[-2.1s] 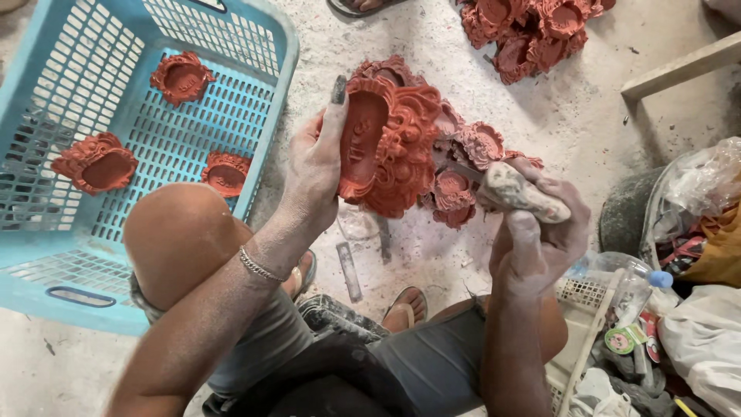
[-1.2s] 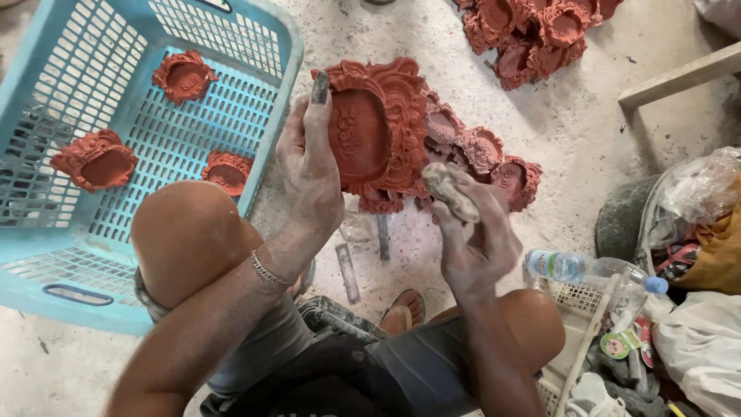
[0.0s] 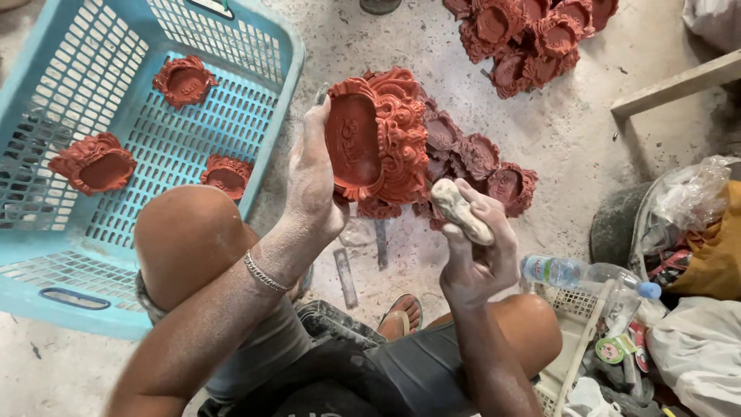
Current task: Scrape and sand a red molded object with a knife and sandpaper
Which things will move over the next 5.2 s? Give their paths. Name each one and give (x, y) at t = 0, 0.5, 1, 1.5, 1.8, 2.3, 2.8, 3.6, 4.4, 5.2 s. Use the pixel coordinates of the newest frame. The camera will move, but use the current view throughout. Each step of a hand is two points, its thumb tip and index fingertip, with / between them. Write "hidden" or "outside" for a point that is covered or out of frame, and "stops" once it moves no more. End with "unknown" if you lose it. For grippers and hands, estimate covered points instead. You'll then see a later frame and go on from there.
red ornate molded dish: (374, 137) (367, 129) (381, 145) (370, 131) (372, 130) (376, 126) (360, 126) (366, 132) (365, 132) (358, 128)
knife with white wrapped handle: (457, 208) (479, 212) (488, 202) (507, 189) (481, 195) (457, 194) (455, 196) (429, 223) (456, 236) (446, 226)
left hand: (329, 100)/(345, 106) (328, 95)/(344, 102) (344, 99)/(366, 107) (318, 104)/(350, 95) (322, 106)/(345, 101) (324, 109)/(340, 94) (329, 101)/(342, 96) (348, 110)/(359, 86) (345, 107)/(356, 85) (333, 101)/(353, 92)
right hand: (448, 227)/(475, 212) (476, 233)/(503, 215) (508, 212)/(516, 191) (530, 204)/(541, 185) (500, 210)/(508, 190) (484, 198)/(480, 187) (469, 205)/(486, 172) (429, 244)/(449, 201) (461, 262)/(485, 223) (460, 243)/(474, 218)

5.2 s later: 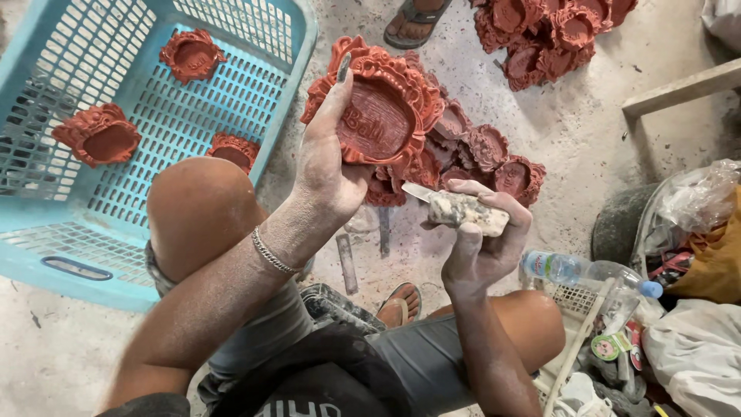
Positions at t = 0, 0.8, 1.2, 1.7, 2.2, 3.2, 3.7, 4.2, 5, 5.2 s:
red ornate molded dish: (373, 107) (376, 108) (378, 109) (378, 110) (375, 102) (392, 125) (381, 122) (370, 118) (390, 128) (397, 122)
knife with white wrapped handle: (459, 210) (453, 205) (467, 217) (435, 208) (440, 188) (479, 185) (453, 224) (441, 220) (509, 192) (527, 187)
left hand: (350, 76)/(369, 69) (349, 78)/(364, 77) (354, 75)/(373, 67) (355, 81)/(369, 61) (343, 61)/(360, 60) (370, 102)/(416, 58) (365, 110)/(388, 45) (359, 104)/(381, 97) (353, 87)/(399, 67) (367, 103)/(416, 50)
right hand: (472, 227)/(488, 203) (459, 222)/(478, 197) (476, 242)/(495, 213) (436, 227)/(454, 201) (475, 176)/(455, 168) (509, 195)/(508, 179) (457, 240)/(471, 218) (433, 236)/(458, 213) (544, 181)/(523, 186) (561, 176)/(539, 175)

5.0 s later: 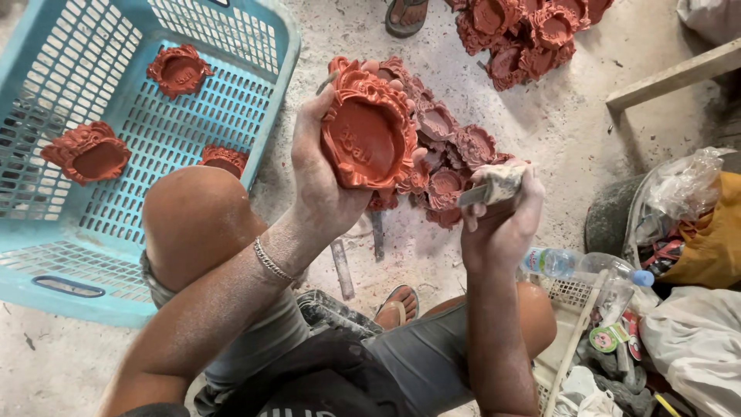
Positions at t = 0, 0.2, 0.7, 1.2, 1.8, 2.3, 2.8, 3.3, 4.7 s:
red ornate molded dish: (370, 127) (376, 120) (416, 145) (423, 157) (408, 168) (452, 177) (449, 189) (446, 192) (442, 187)
knife with white wrapped handle: (493, 185) (511, 180) (410, 231) (445, 220) (532, 179) (578, 212) (549, 200) (546, 204) (549, 207)
left hand: (331, 89)/(376, 67) (344, 103)/(392, 50) (427, 178)/(437, 87) (421, 170)/(449, 111) (378, 162)/(428, 115) (462, 221)/(484, 128) (468, 225)/(482, 149) (463, 225)/(480, 152) (456, 224)/(475, 149)
right hand: (527, 173)/(507, 179) (543, 168)/(521, 167) (389, 240)/(394, 187) (423, 206)/(430, 187) (539, 180)/(561, 149) (585, 220)/(616, 197) (556, 210)/(585, 187) (583, 218)/(590, 199) (571, 227)/(592, 209)

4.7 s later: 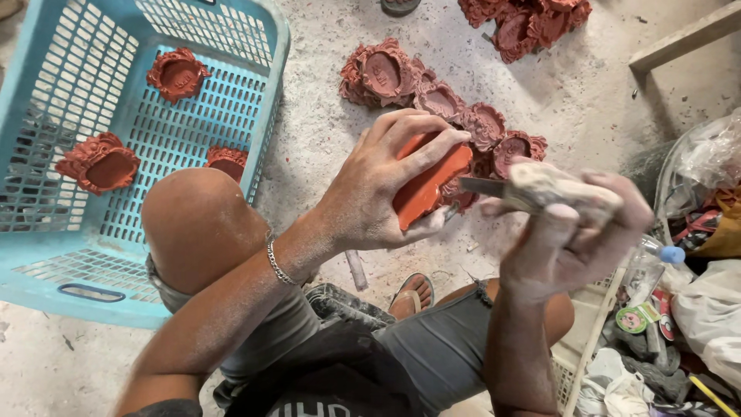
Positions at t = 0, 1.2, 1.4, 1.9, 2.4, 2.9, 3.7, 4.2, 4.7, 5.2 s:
red ornate molded dish: (431, 177) (427, 172) (426, 171) (428, 174) (407, 158) (397, 143) (412, 151) (446, 132) (425, 126) (435, 152)
knife with white wrapped handle: (544, 192) (533, 210) (520, 213) (505, 204) (540, 166) (477, 189) (458, 207) (465, 202) (451, 216) (542, 189)
left hand: (448, 215)/(462, 135) (444, 209)/(454, 129) (442, 204)/(454, 128) (446, 215)/(451, 130) (423, 155)/(439, 94) (373, 93)/(391, 89) (369, 78)/(381, 99) (398, 97)/(408, 116) (366, 79)/(422, 81) (392, 115)/(433, 131)
right hand: (567, 213)/(592, 191) (542, 235)/(584, 216) (532, 237)/(568, 226) (508, 227)/(540, 210) (577, 181)/(579, 149) (489, 156)/(472, 146) (469, 169)/(447, 157) (500, 149)/(474, 139) (429, 194)/(437, 179) (560, 197)/(588, 164)

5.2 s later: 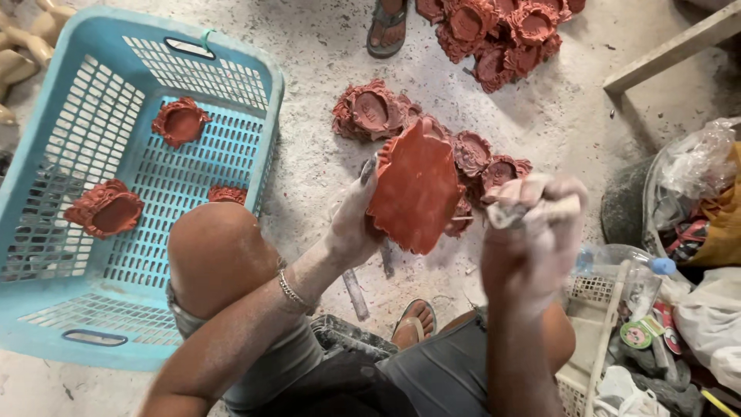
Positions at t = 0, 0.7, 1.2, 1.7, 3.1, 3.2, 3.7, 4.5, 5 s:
red ornate molded dish: (416, 185) (398, 167) (397, 172) (394, 177) (397, 173) (395, 179) (385, 169) (368, 176) (300, 159)
knife with white wrapped handle: (515, 213) (389, 235) (395, 244) (426, 211) (404, 254) (462, 173) (407, 235) (506, 196) (417, 265)
left hand: (374, 155)/(412, 166) (368, 147)/(385, 117) (389, 156)/(393, 122) (392, 184)/(401, 127) (399, 184)/(406, 132) (399, 173)/(394, 132) (371, 151)/(382, 131) (309, 146)/(355, 132) (225, 136)/(285, 130)
right hand: (533, 220)/(554, 189) (386, 245)/(415, 228) (399, 256)/(420, 239) (427, 221)/(458, 200) (396, 266)/(430, 249) (464, 177)/(479, 169) (405, 250)/(414, 236) (510, 200)/(523, 191) (411, 264)/(421, 275)

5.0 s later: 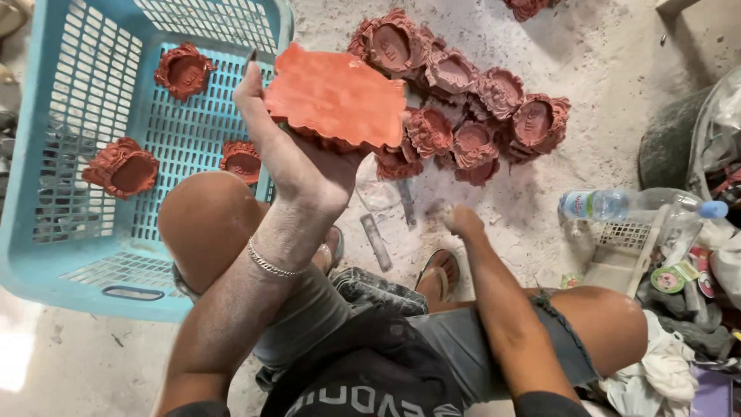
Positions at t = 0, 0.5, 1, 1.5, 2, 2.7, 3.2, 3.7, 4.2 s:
red ornate molded dish: (337, 100) (323, 107) (326, 83) (387, 88) (407, 91) (385, 110) (397, 112) stops
knife with white wrapped handle: (446, 217) (430, 234) stops
gray sandpaper strip: (375, 242) (358, 243) (359, 147) (503, 104) (545, 115) (537, 93) (544, 90) (521, 111) (506, 117)
left hand: (254, 74)/(317, 66) (237, 77)/(302, 72) (243, 32)/(307, 58) (328, 22)/(371, 61) (361, 49)/(401, 56) (339, 59)/(382, 71) (349, 52)/(388, 79) (353, 55)/(393, 79) (348, 47)/(393, 70)
right hand: (437, 216)/(447, 227) (372, 239)/(380, 245) (431, 116)/(428, 130) (497, 88)/(456, 95) (528, 97)/(515, 81) (528, 87)/(488, 105) (521, 107)/(491, 108) (507, 110)/(491, 105) (502, 112)/(482, 106)

